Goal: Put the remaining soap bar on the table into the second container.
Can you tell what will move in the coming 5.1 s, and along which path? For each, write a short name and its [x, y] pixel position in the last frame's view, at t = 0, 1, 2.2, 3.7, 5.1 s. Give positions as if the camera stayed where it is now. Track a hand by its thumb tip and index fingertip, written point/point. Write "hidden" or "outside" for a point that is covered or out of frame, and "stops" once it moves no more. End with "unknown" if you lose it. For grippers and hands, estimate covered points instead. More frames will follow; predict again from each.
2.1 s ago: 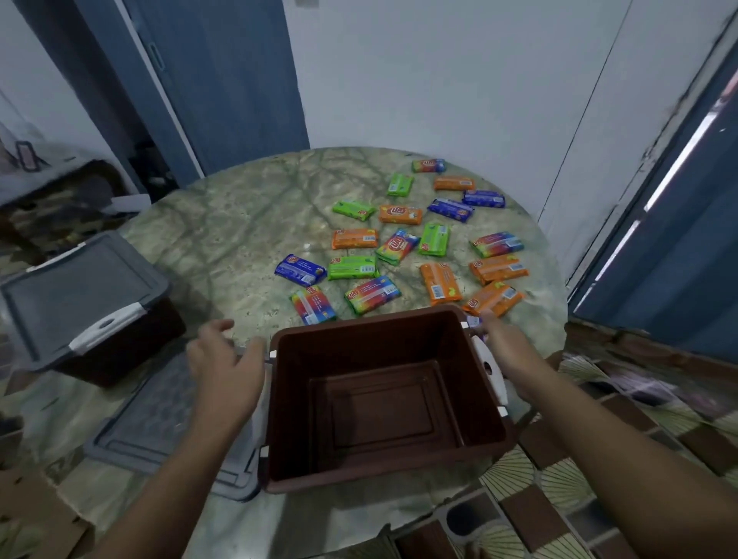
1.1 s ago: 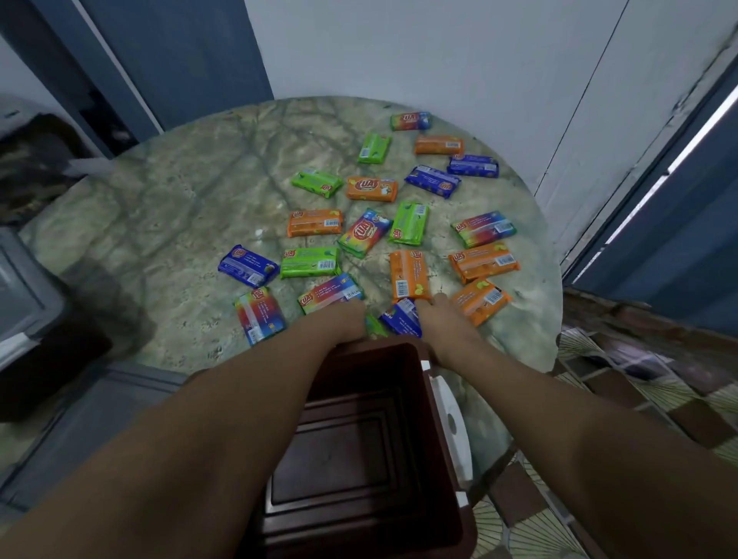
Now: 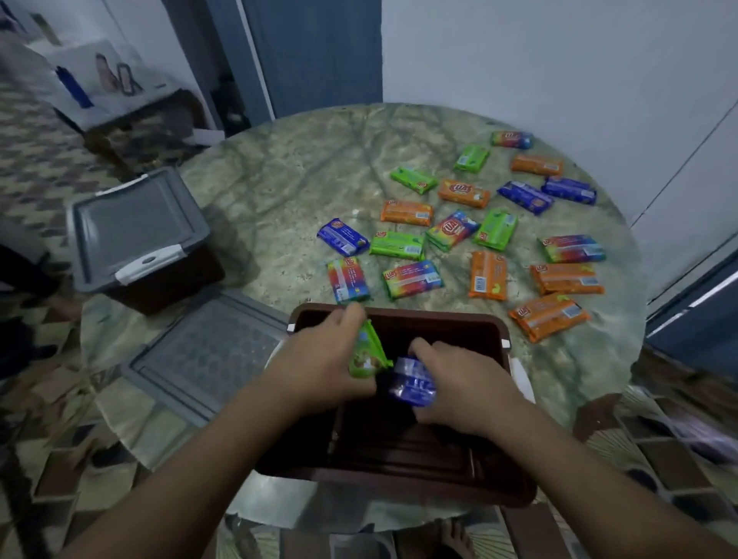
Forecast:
green soap bar: [364, 350] [387, 365] [380, 361] [382, 362] [389, 361]
blue soap bar: [415, 383] [429, 358] [423, 350] [444, 374] [421, 356]
left hand: [375, 383]/[362, 328] [378, 367]/[382, 343] [376, 377]/[376, 365] [369, 374]/[372, 365] [386, 385]/[383, 366]
right hand: [413, 413]/[412, 354] [430, 371]/[411, 327] [422, 360]/[414, 337] [465, 379]/[422, 357] [432, 356]/[420, 345]

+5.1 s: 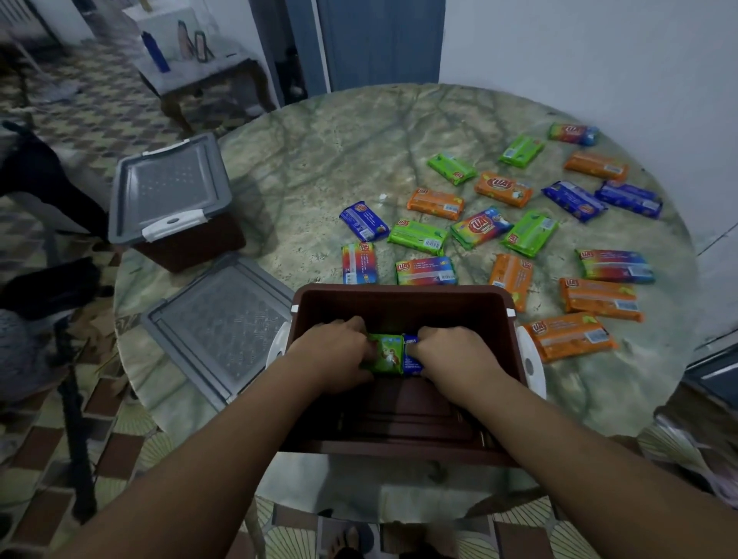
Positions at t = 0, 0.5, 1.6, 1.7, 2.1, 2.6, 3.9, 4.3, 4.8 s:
blue soap bar: [415, 355] [432, 351] stops
rainbow soap bar: [359, 263] hidden [371, 259] [371, 249] [361, 223] [379, 371] [386, 394] [390, 403] [374, 391]
rainbow soap bar: [426, 272] [426, 272] [415, 269] [414, 251] [416, 239] [430, 377] [428, 376] stops
left hand: [372, 377]/[375, 358] [382, 270]/[374, 272] [385, 277]/[350, 249] [383, 269]/[353, 241] [372, 248]/[343, 217] [377, 380]/[373, 363] [381, 412]/[387, 364] [386, 427]/[387, 379] [342, 389]/[343, 347]
right hand: [426, 357]/[417, 343] [423, 270]/[422, 257] [417, 290]/[428, 258] [407, 278]/[428, 244] [405, 267]/[433, 227] [438, 396]/[427, 338] [444, 391]/[427, 339] [442, 394]/[425, 338] [440, 395]/[429, 333]

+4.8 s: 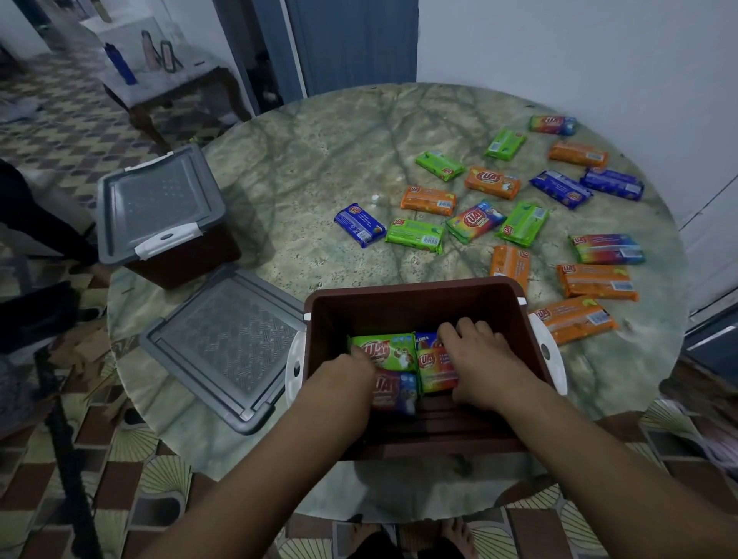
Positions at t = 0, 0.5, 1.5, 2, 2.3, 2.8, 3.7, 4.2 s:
rainbow soap bar: [439, 369] [441, 369] [451, 386] [450, 394] [458, 393] stops
orange soap bar: [511, 265] [511, 265] [511, 265] [511, 265] [511, 265] [511, 265] [531, 259] [455, 205]
orange soap bar: [574, 319] [574, 319] [574, 319] [574, 319] [574, 319] [560, 323] [553, 310] [520, 225]
left hand: [360, 393]/[355, 351] [393, 405]/[404, 362] [393, 402]/[401, 358] [395, 403]/[403, 361] [422, 317]/[425, 304] [536, 258]/[527, 253] [545, 264]/[512, 255] [479, 229]/[444, 198]
right hand: [456, 390]/[438, 329] [455, 392]/[439, 333] [445, 372]/[446, 358] [457, 416]/[437, 353] [466, 306]/[465, 299] [565, 346]/[549, 302] [556, 324]/[558, 289] [506, 235]/[527, 220]

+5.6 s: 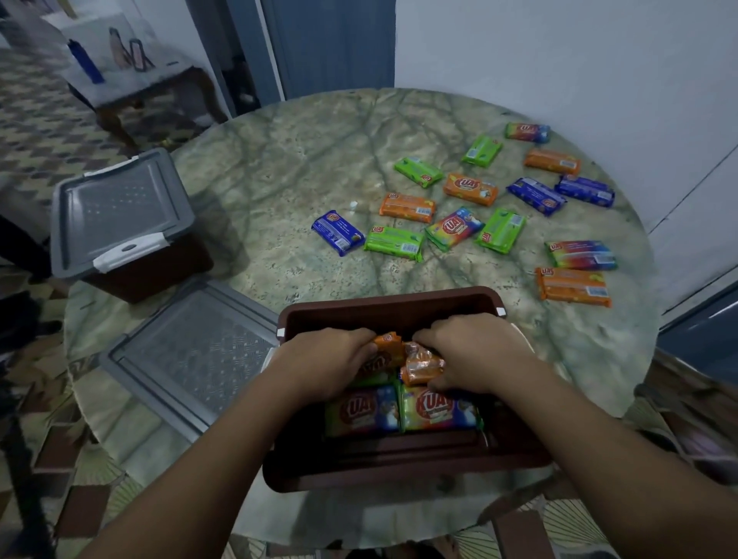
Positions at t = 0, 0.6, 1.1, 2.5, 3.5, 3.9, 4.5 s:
orange soap bar: [383, 349] [374, 362] [371, 363] [381, 362] [367, 364] [370, 360] [369, 304]
orange soap bar: [424, 364] [425, 366] [424, 359] [424, 361] [425, 360] [423, 360] [430, 291]
left hand: [376, 343]/[376, 335] [363, 366]/[377, 334] [376, 363]/[368, 337] [387, 373]/[377, 344] [347, 365]/[344, 343] [354, 375]/[360, 349] [349, 309]/[335, 301]
right hand: [423, 385]/[410, 336] [423, 388]/[415, 337] [422, 385]/[420, 334] [427, 377]/[407, 343] [429, 376]/[408, 337] [426, 373]/[411, 345] [433, 302]/[431, 286]

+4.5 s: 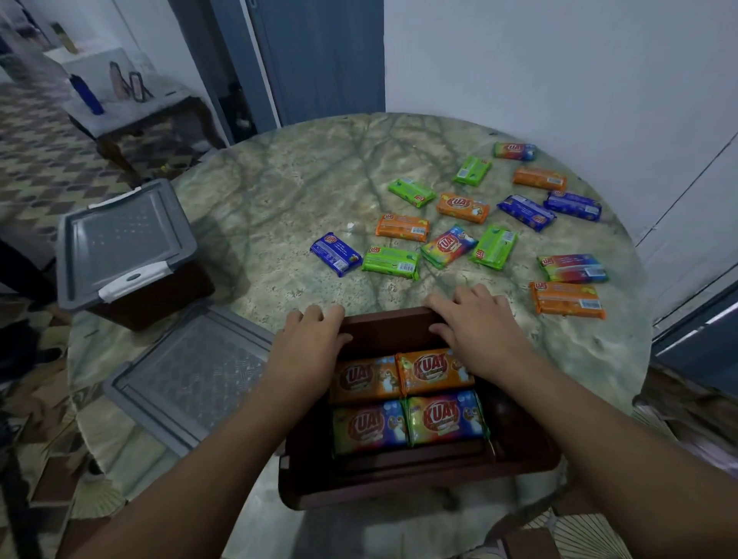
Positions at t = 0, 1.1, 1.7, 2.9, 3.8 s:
open brown plastic container: [413, 406] [408, 334] [412, 341] stops
blue soap bar: [336, 254] [336, 254] [347, 258] [351, 213] [377, 324]
green soap bar: [391, 260] [391, 260] [384, 259] [403, 225] [432, 341]
left hand: [350, 331]/[336, 323] [360, 282]/[348, 269] [340, 232]/[342, 232] [346, 240]/[337, 197] [373, 305]/[372, 301]
right hand: [431, 321]/[429, 306] [430, 279]/[432, 260] [378, 250]/[395, 253] [397, 249]/[410, 200] [442, 364]/[421, 308]

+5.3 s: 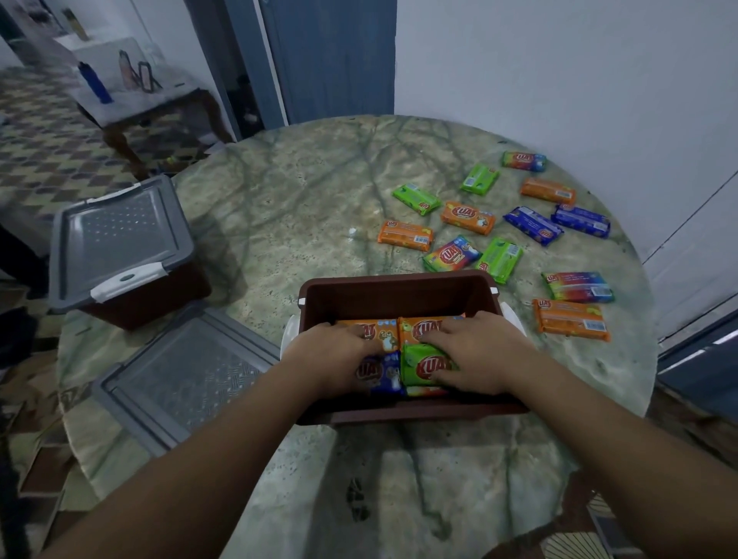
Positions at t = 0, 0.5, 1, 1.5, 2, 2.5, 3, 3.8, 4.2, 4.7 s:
green soap bar: [430, 364] [431, 372] [431, 373] [439, 377] stops
rainbow soap bar: [579, 286] [579, 286] [579, 286] [579, 286] [583, 287] [574, 290] [556, 246] [366, 297] [381, 326] [376, 331]
orange soap bar: [571, 319] [571, 319] [571, 319] [571, 319] [560, 316] [556, 325] [570, 311] [423, 298] [425, 321] [425, 325]
left hand: [379, 379]/[389, 339] [377, 381]/[387, 340] [377, 385]/[389, 341] [475, 272]/[472, 272] [584, 275]/[574, 265] [572, 293]/[559, 272] [569, 268]/[554, 254] [369, 324]/[357, 277] [377, 318]/[367, 311] [369, 314]/[367, 304]
right hand: [428, 369]/[414, 328] [440, 388]/[411, 339] [442, 393]/[411, 331] [521, 290]/[520, 279] [567, 337]/[566, 301] [568, 339]/[579, 304] [565, 324]/[588, 304] [419, 325]/[433, 279] [429, 342]/[421, 295] [426, 342]/[421, 299]

